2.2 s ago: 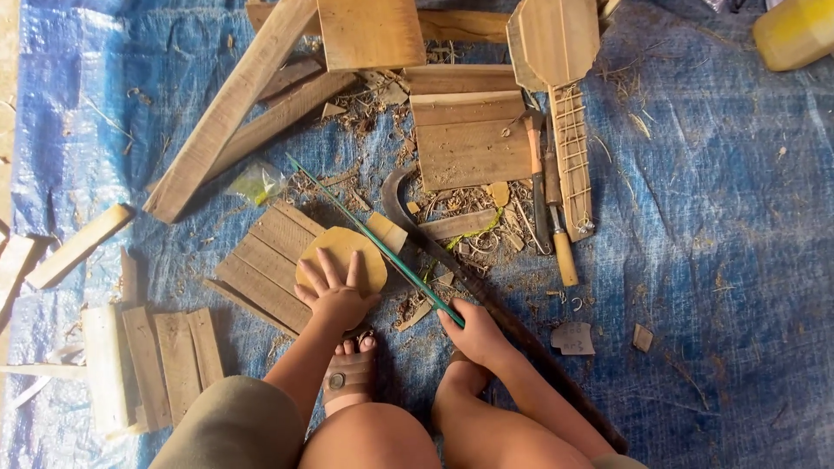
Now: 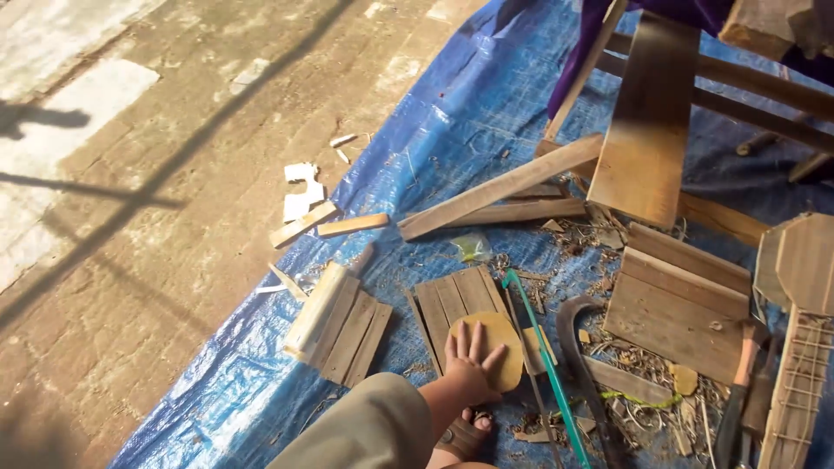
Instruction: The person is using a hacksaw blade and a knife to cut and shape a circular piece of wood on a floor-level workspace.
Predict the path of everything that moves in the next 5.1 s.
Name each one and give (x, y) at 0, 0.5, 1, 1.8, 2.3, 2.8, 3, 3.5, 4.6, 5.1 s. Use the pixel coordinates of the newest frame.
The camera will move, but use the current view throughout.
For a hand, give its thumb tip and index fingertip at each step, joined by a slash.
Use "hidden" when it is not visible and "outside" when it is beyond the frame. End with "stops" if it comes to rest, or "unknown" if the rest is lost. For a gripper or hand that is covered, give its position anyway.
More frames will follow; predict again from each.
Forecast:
green hacksaw: hidden hidden (549, 417) (538, 435) (545, 388) outside (551, 399) (563, 468) (554, 464) (547, 372)
round wooden piece with square tab: (489, 350) (489, 350) (489, 350) (489, 350) (489, 350) (489, 350) (489, 350) (489, 350) (502, 385) (500, 378)
left hand: (499, 398)/(501, 348) (496, 396)/(504, 351) (488, 408)/(496, 366) (493, 413)/(498, 359) (489, 414)/(495, 361) (482, 424)/(498, 371) (484, 425)/(501, 374) (487, 426)/(504, 373) (503, 404)/(504, 359) (497, 410)/(502, 366)

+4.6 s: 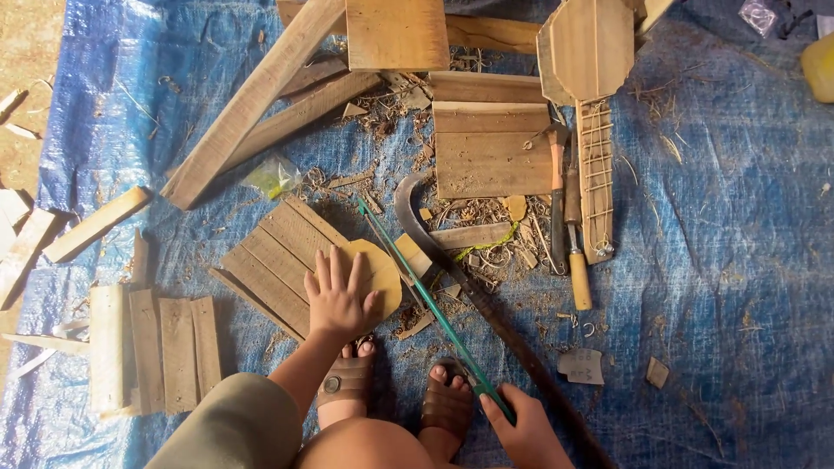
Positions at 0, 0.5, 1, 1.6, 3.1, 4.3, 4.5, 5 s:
green hacksaw: (437, 313) (394, 244) (419, 290) (378, 228) (391, 266) (404, 242) (438, 298) (433, 278)
round wooden piece with square tab: (365, 278) (353, 266) stops
left hand: (378, 290)/(358, 251) (377, 297)/(362, 257) (375, 287)/(354, 252) (377, 293)/(358, 255) (371, 281)/(340, 245) (379, 280)/(349, 243) stops
right hand: (485, 399)/(494, 419) (435, 312)/(454, 339) (477, 371)/(479, 393) (419, 305)/(429, 325) (438, 351)/(446, 363) (442, 329)/(444, 355) (492, 397)/(489, 408) (496, 355)/(502, 376)

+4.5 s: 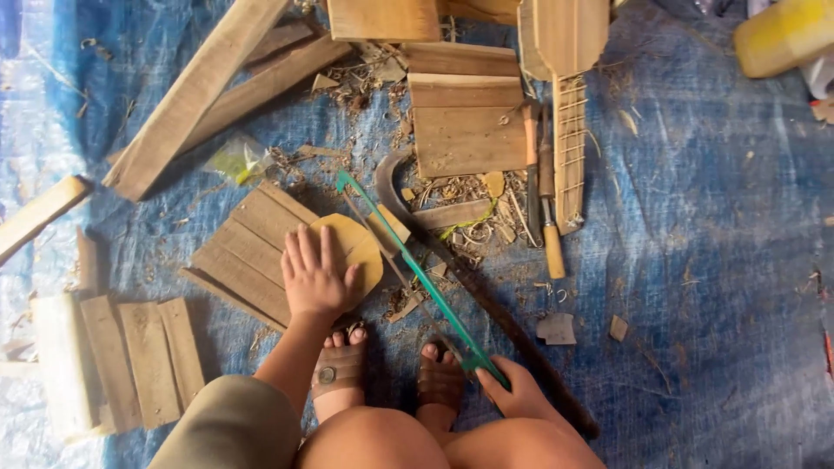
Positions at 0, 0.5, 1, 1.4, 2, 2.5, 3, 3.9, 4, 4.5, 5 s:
green hacksaw: (422, 279) (423, 260) (389, 251) (417, 279) (397, 269) (385, 238) (425, 289) (375, 245) (387, 260) (397, 249) (381, 243)
left hand: (358, 262)/(325, 226) (361, 269)/(326, 229) (362, 273)/(315, 223) (360, 277)/(321, 225) (361, 268)/(319, 225) (361, 276)/(321, 227) (363, 278)/(326, 226) (359, 281)/(311, 222) (362, 288)/(321, 223) (365, 283)/(325, 227) (371, 286)/(337, 229)
right hand: (481, 371)/(477, 380) (490, 333)/(495, 352) (447, 334)/(446, 352) (480, 358)/(490, 380) (459, 357)/(453, 364) (442, 319)/(448, 335) (487, 377)/(480, 384) (435, 324)/(435, 344) (448, 340)/(447, 359) (456, 329)/(461, 348) (436, 337)/(434, 338)

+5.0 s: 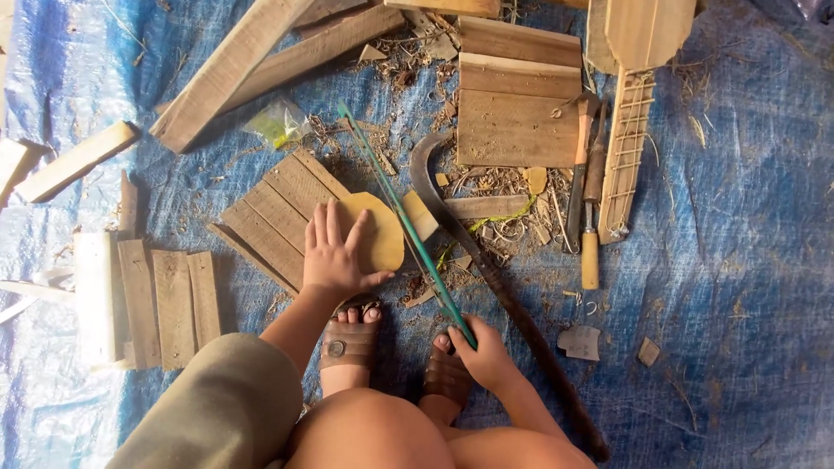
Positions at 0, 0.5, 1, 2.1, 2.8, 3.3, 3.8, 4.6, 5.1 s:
green hacksaw: (408, 229) (459, 276) (453, 245) (437, 243) (457, 265) (423, 260) (423, 226) (419, 222) (467, 296)
right hand: (451, 333)/(449, 334) (517, 371)/(514, 384) (517, 317)/(521, 342) (493, 321)/(500, 347) (513, 351)/(515, 374) (472, 345)/(478, 373) (472, 291)/(483, 331) (461, 305)/(462, 324) (531, 391)/(522, 406)

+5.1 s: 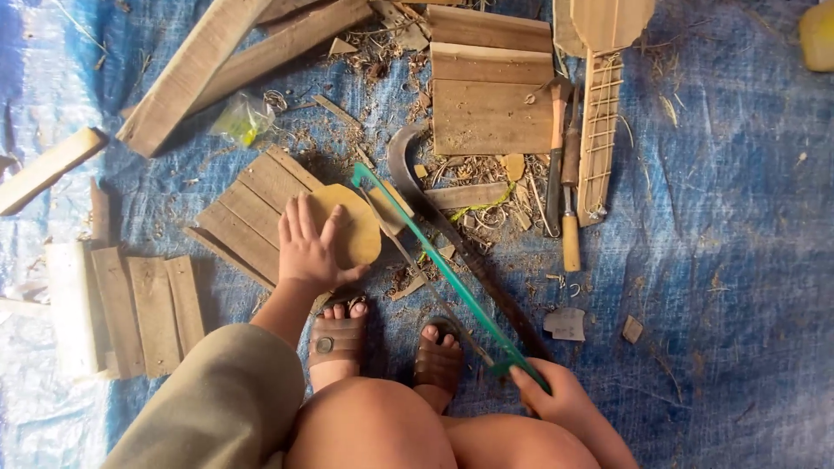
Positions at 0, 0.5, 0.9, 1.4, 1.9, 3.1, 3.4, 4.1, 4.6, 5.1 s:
green hacksaw: (447, 280) (376, 185) (428, 254) (372, 180) (386, 176) (476, 186) (476, 186) (476, 186) (476, 186) (468, 181)
round wooden piece with square tab: (343, 225) (343, 225) (343, 225) (343, 225) (343, 225) (378, 253) (374, 275) (371, 264) (362, 229) (343, 238)
left hand: (366, 267)/(335, 203) (365, 274)/(335, 205) (372, 272)/(338, 205) (368, 272)/(335, 205) (362, 260)/(327, 203) (365, 225)/(350, 220) (377, 232)/(356, 234) (377, 227)/(347, 229) (376, 277)/(360, 263) (362, 268)/(349, 219)
right hand: (515, 368)/(507, 384) (426, 278)/(422, 303) (488, 336)/(494, 375) (420, 272)/(426, 297) (440, 272)/(440, 295) (432, 265)/(446, 226) (420, 291)/(422, 292) (417, 292)/(414, 287) (437, 282)/(445, 247) (478, 267)/(492, 262)

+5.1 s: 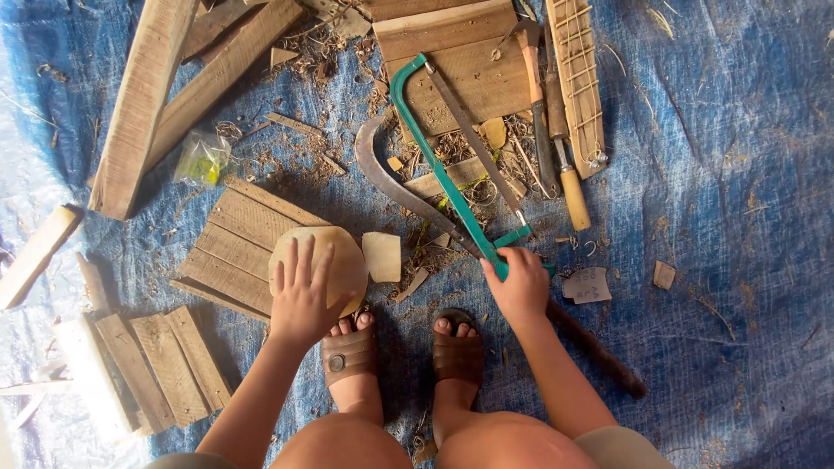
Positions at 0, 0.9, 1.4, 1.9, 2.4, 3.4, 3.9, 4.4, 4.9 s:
green hacksaw: (455, 172) (397, 200) (337, 217) (338, 213) (336, 214) (348, 220) (398, 273) (314, 203) (390, 268)
round wooden piece with square tab: (323, 268) (318, 252) stops
left hand: (354, 291)/(329, 245) (365, 276)/(309, 230) (364, 274)/(308, 228) (365, 272)/(308, 228) (367, 271)/(308, 226) (370, 276)/(319, 227) stops
right hand: (484, 262)/(500, 253) (464, 298)/(470, 309) (413, 296)/(427, 314) (416, 290)/(430, 307) (418, 286)/(429, 300) (424, 292)/(437, 311) (478, 358)/(487, 377) (393, 280)/(409, 304) (474, 341)/(493, 376)

